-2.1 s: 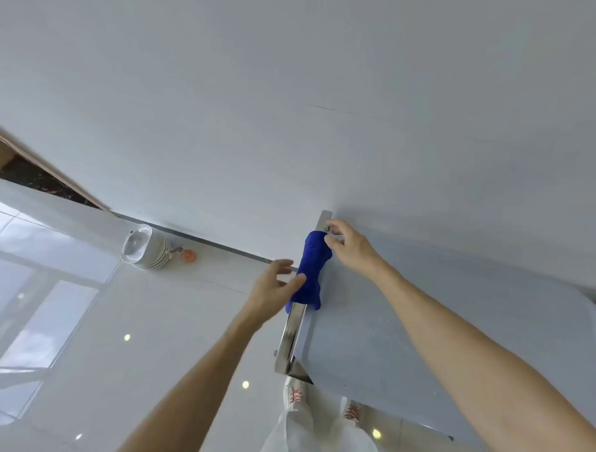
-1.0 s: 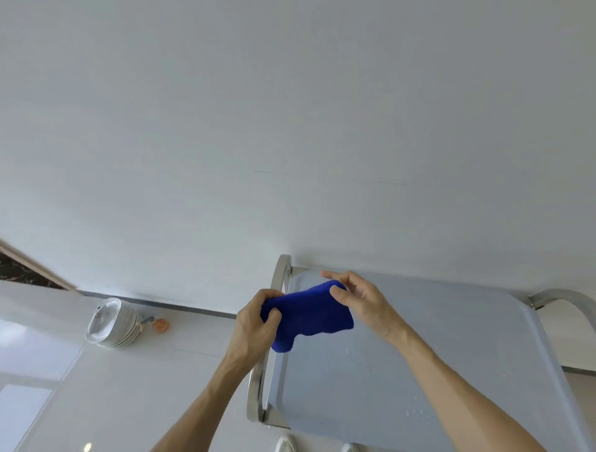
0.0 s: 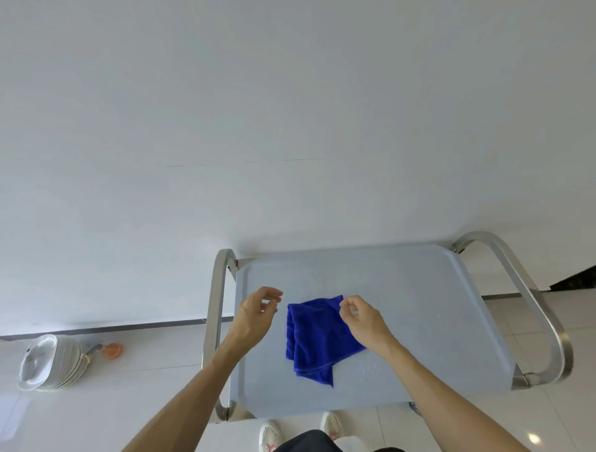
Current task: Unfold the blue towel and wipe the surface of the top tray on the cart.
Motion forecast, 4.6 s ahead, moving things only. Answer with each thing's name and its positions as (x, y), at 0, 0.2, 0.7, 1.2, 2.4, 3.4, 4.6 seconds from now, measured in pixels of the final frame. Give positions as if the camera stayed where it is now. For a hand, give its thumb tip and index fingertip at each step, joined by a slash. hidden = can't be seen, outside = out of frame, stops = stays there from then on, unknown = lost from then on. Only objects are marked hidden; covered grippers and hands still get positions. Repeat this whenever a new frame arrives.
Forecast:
blue towel: (319, 336) (314, 336) (318, 336) (293, 340) (306, 368) (274, 280) (269, 273)
left hand: (271, 299)/(282, 295) (261, 302)/(271, 296) (235, 314)/(243, 298) (219, 309)/(239, 300) (218, 306)/(233, 287) (219, 303)/(233, 287) (218, 300)/(234, 290)
right hand: (343, 307)/(339, 306) (326, 325)/(324, 318) (301, 324)/(308, 303) (262, 345)/(267, 325) (285, 389)/(279, 363) (246, 285)/(255, 266) (244, 274)/(247, 262)

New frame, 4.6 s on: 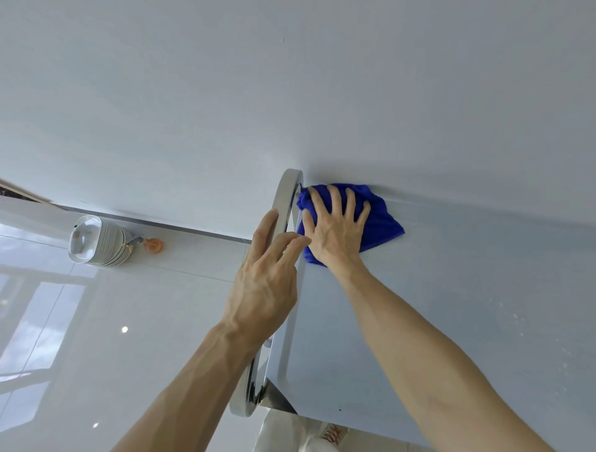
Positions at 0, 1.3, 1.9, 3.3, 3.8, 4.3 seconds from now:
blue towel: (348, 221) (430, 367) (510, 343) (479, 258) (475, 252) (454, 362)
left hand: (276, 256)/(300, 242) (348, 335)/(360, 310) (355, 336)/(355, 307) (357, 339)/(358, 308) (354, 338)/(355, 307) (353, 336)/(353, 304)
right hand: (311, 213)/(318, 195) (387, 370)/(393, 336) (463, 315)/(483, 296) (435, 236)/(456, 217) (438, 248)/(446, 223) (408, 365)/(415, 330)

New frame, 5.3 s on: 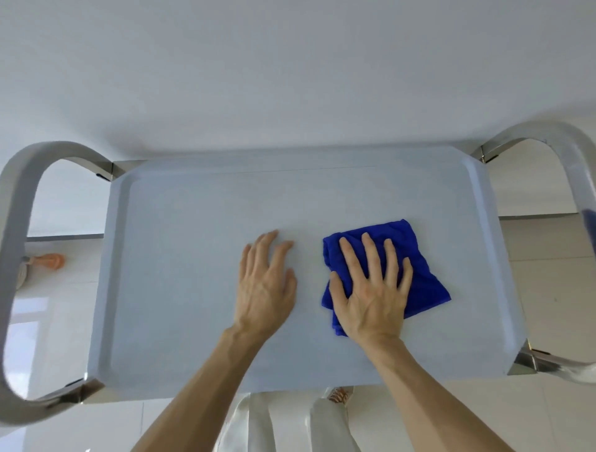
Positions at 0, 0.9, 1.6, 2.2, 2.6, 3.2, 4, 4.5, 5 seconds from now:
blue towel: (382, 273) (359, 191) (390, 210) (438, 199) (475, 218) (496, 283) (501, 314) (371, 336) (489, 359)
left hand: (283, 271)/(285, 245) (307, 253)/(306, 226) (307, 255)/(304, 228) (308, 257)/(306, 227) (310, 255)/(307, 226) (310, 254)/(306, 226) (310, 252)/(309, 225) (309, 255)/(308, 227) (311, 260)/(309, 232)
right hand: (340, 270)/(352, 240) (321, 199)/(324, 172) (350, 217)/(354, 187) (392, 199)/(405, 171) (443, 206)/(459, 186) (453, 276)/(467, 251) (458, 311)/(469, 280) (318, 352)/(333, 312) (466, 348)/(464, 325)

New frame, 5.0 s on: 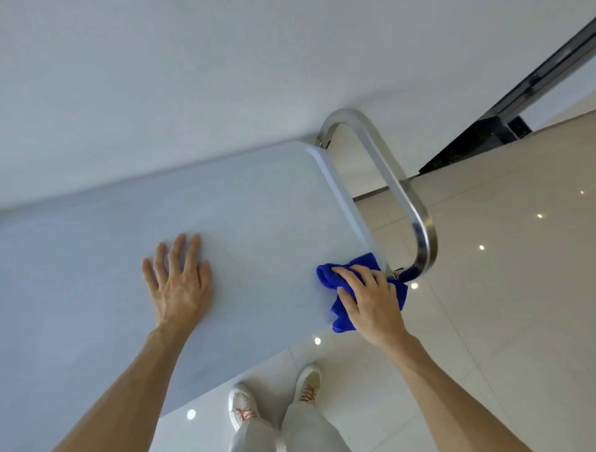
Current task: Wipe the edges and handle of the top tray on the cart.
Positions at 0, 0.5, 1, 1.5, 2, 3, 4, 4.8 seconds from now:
blue towel: (361, 289) (472, 199) (404, 197) (407, 208) (403, 201) (378, 155) (376, 153) (438, 216)
left hand: (200, 264)/(193, 240) (259, 282)/(266, 266) (347, 231)/(362, 217) (350, 184)/(364, 179) (324, 226)/(320, 215) (309, 252)/(301, 203) (305, 250)/(300, 202) (283, 259)/(292, 240)
right hand: (344, 288)/(340, 272) (467, 188)/(463, 162) (398, 192)/(394, 155) (400, 218)/(415, 166) (394, 199)/(410, 159) (363, 145)/(364, 128) (370, 158)/(358, 125) (423, 181)/(428, 140)

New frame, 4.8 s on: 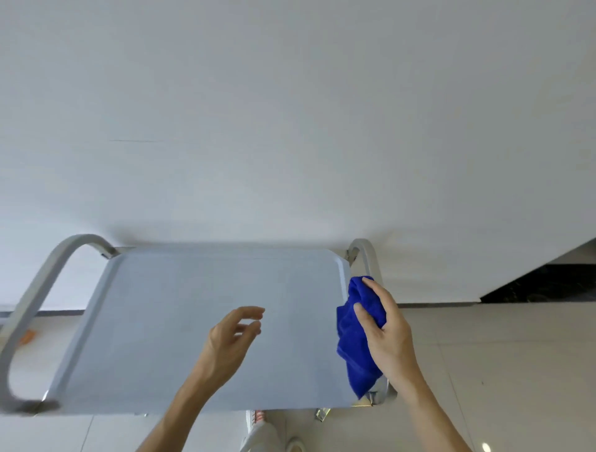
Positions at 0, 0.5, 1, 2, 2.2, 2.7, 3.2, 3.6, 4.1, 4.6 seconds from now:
blue towel: (359, 334) (223, 380) (24, 438) (10, 291) (27, 266) (52, 249) (43, 248) (31, 257) outside outside
left hand: (255, 326)/(263, 316) (82, 415)/(89, 398) outside outside outside outside outside outside outside outside
right hand: (358, 306)/(362, 280) (213, 346)/(211, 319) (22, 392)/(19, 364) outside (5, 286)/(16, 276) (39, 244)/(41, 245) (31, 261)/(29, 258) (12, 274)/(15, 269) outside outside

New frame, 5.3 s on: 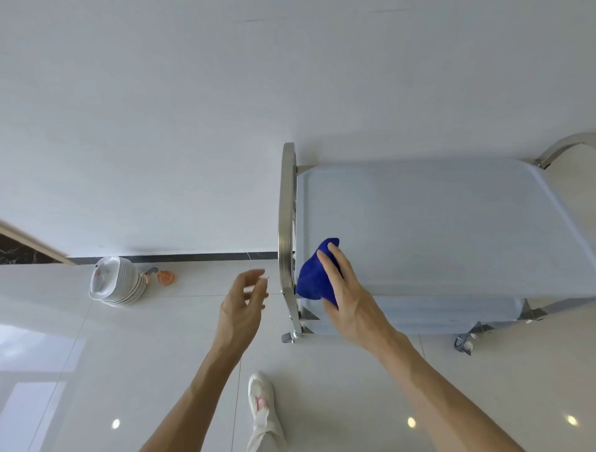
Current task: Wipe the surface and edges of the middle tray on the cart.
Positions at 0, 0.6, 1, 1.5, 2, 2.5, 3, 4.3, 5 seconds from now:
blue towel: (318, 275) (328, 287) (330, 295) (377, 299) (344, 294) (355, 302) (355, 294) (387, 297) (324, 302)
left hand: (262, 280)/(266, 272) (291, 246)/(286, 228) (291, 248)/(287, 234) (291, 251)/(287, 233) (284, 253)/(278, 233) (248, 264)/(244, 247) (201, 259)/(193, 248) (302, 282)/(305, 265) (272, 269)/(270, 268)
right hand: (327, 298)/(321, 253) (297, 298)/(307, 277) (303, 302)/(313, 281) (344, 300)/(356, 283) (322, 299)/(320, 285) (334, 304)/(332, 291) (337, 299)/(334, 286) (368, 299)/(364, 286) (304, 308)/(298, 295)

